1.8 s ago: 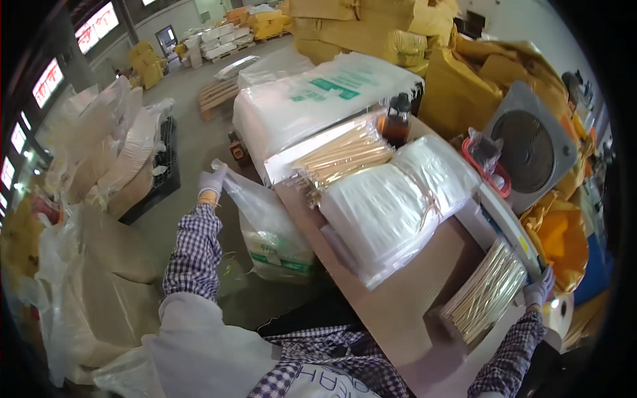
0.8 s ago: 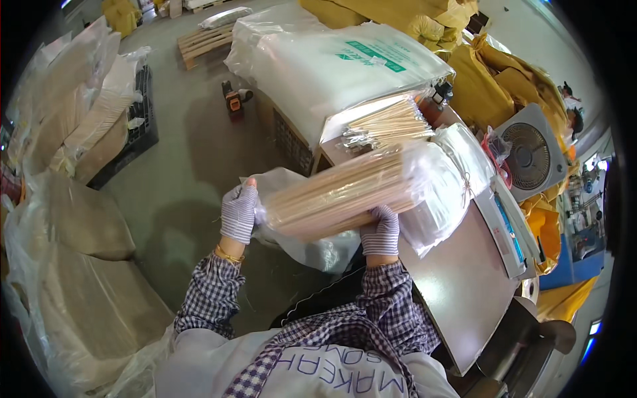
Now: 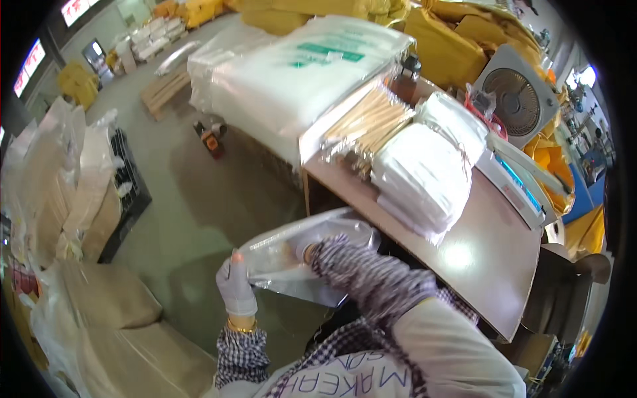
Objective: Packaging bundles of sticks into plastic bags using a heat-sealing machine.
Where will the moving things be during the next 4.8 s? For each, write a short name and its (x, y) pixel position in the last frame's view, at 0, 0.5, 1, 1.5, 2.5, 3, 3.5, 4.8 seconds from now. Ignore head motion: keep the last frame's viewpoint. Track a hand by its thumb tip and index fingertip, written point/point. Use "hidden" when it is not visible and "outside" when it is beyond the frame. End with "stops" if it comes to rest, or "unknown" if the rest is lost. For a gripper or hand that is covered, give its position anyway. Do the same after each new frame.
large clear sack with green print: (294, 261) (284, 220) (290, 220) stops
bundle of wrapped sticks: hidden hidden hidden (488, 289) (431, 309) (419, 298) (396, 289) (454, 208)
small clear plastic bag: hidden hidden hidden hidden hidden (414, 172) (414, 193) (460, 205)
left hand: (235, 252)/(243, 269) (199, 181)/(205, 190) (506, 283)/(508, 272) (522, 275)/(515, 254) (451, 274)/(450, 258) (455, 200)/(451, 202) (426, 221)/(422, 216) (446, 314)/(455, 302)
right hand: (291, 243)/(296, 241) (448, 243)/(448, 228) (514, 268)/(532, 259) (512, 277)/(510, 285) (489, 274)/(484, 269) (464, 253)/(453, 251) (427, 238)/(420, 241) (463, 331)/(467, 326)

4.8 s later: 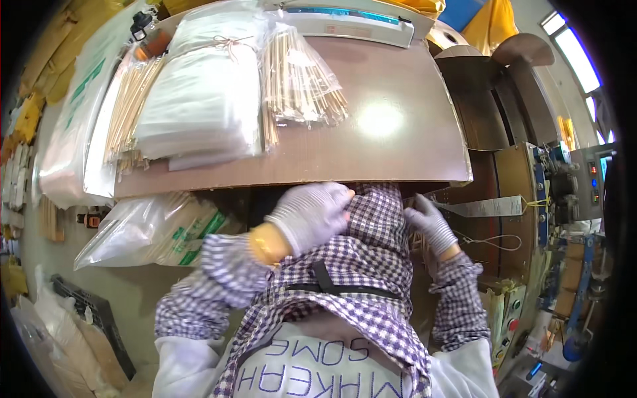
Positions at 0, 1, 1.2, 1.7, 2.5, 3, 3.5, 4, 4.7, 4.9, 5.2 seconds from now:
left hand: (348, 214)/(352, 192) (342, 237)/(343, 224) (348, 238)/(328, 232) (315, 212)/(315, 210) (330, 244)/(333, 237) (331, 242)/(334, 237) (334, 240)/(332, 239) (331, 234)/(332, 236) (339, 234)/(339, 228) (315, 212)/(315, 214) (315, 216)/(318, 208)
right hand: (406, 208)/(413, 194) (381, 303)/(372, 294) (378, 305)/(368, 294) (375, 305)/(366, 294) (349, 248)/(346, 228) (352, 238)/(351, 232) (353, 235)/(352, 228) (351, 235)/(349, 226) (357, 232)/(356, 226) (359, 233)/(357, 228) (369, 238)/(370, 232)

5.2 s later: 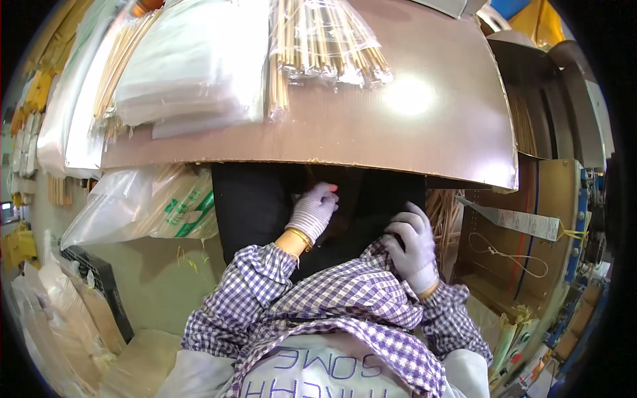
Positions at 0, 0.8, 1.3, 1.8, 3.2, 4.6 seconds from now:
left hand: (330, 198)/(335, 188) (352, 242)/(348, 235) (359, 243)/(354, 236) (327, 194)/(325, 195) (347, 226)/(344, 224) (368, 242)/(367, 231)
right hand: (391, 236)/(394, 229) (380, 262)/(387, 257) (380, 261)/(386, 257) (380, 260)/(385, 257) (381, 263)/(386, 258) (424, 290)/(430, 257)

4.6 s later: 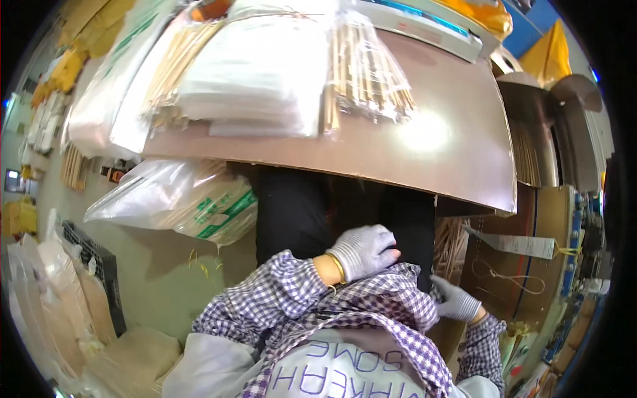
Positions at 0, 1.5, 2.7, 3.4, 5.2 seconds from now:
bundle of wrapped sticks: (366, 70) (366, 70) (366, 70) (365, 64) (436, 92)
small clear plastic bag: (364, 58) (364, 58) (364, 58) (360, 50) (437, 70)
bundle of wrapped sticks: (526, 154) (492, 148) (451, 203) (445, 195) hidden
left hand: (384, 251)/(383, 242) (508, 128)/(487, 96) (392, 131)/(384, 126) (359, 84)/(357, 76) outside/(389, 4)
right hand: (430, 301)/(435, 272) (502, 138)/(508, 143) (455, 138)/(441, 144) (440, 129)/(423, 134) (512, 50)/(505, 44)

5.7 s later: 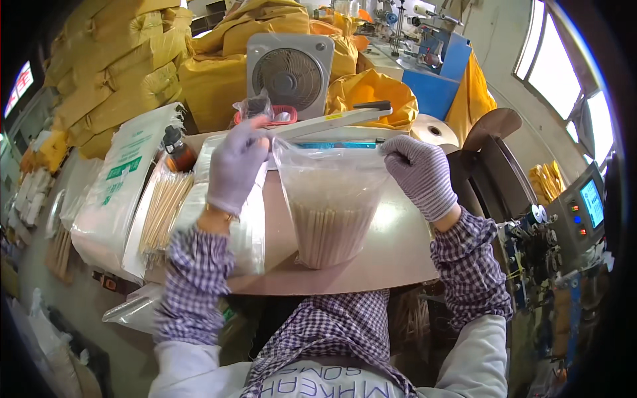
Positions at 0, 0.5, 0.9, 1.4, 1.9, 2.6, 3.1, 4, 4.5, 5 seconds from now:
large clear sack with green print: (139, 310) (139, 310) (139, 310) (139, 310) (139, 310) (163, 326) (156, 346) (188, 312) stops
white heat sealer with lever arm: (330, 137) (320, 145) (326, 153) (322, 150) (321, 149) (328, 147) stops
bundle of wrapped sticks: (328, 227) (354, 205) (344, 201) (343, 203) (346, 201) (202, 231) (175, 323) hidden hidden hidden
small clear plastic bag: (329, 204) (355, 189) (343, 196) (342, 199) (345, 196) (196, 230) (167, 322) hidden hidden hidden
bundle of wrapped sticks: hidden hidden hidden hidden hidden hidden hidden hidden (425, 221) (430, 206)
left hand: (269, 140)/(267, 126) (344, 180)/(347, 176) (325, 171)/(328, 177) (328, 172)/(325, 175) (107, 277)/(101, 270) (116, 315)/(126, 326) (133, 362)/(145, 373) (146, 281)/(153, 289) (418, 226)/(412, 209) (436, 199)/(417, 197)
right hand: (393, 156)/(388, 149) (388, 112)/(391, 97) (377, 149)/(376, 128) (371, 151)/(374, 128) (364, 153)/(384, 129) (223, 225)/(218, 226) (172, 323)/(155, 314) (393, 269)/(397, 251) (438, 206)/(455, 200) (434, 190)/(423, 196)

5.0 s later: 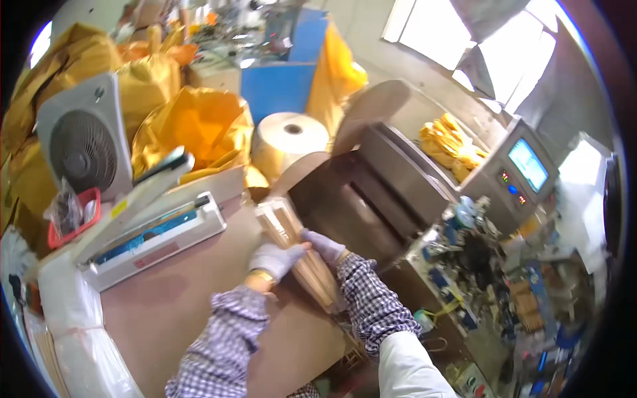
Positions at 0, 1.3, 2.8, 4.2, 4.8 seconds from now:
bundle of wrapped sticks: (301, 254) outside outside (162, 364) (166, 348)
small clear plastic bag: hidden hidden outside (152, 352) (159, 339)
left hand: (305, 247)/(280, 245) outside outside (150, 364)/(147, 356) (174, 355)/(171, 350)
right hand: (299, 233)/(287, 241) outside outside/(169, 391) (263, 299)/(276, 279) (286, 285)/(300, 273)

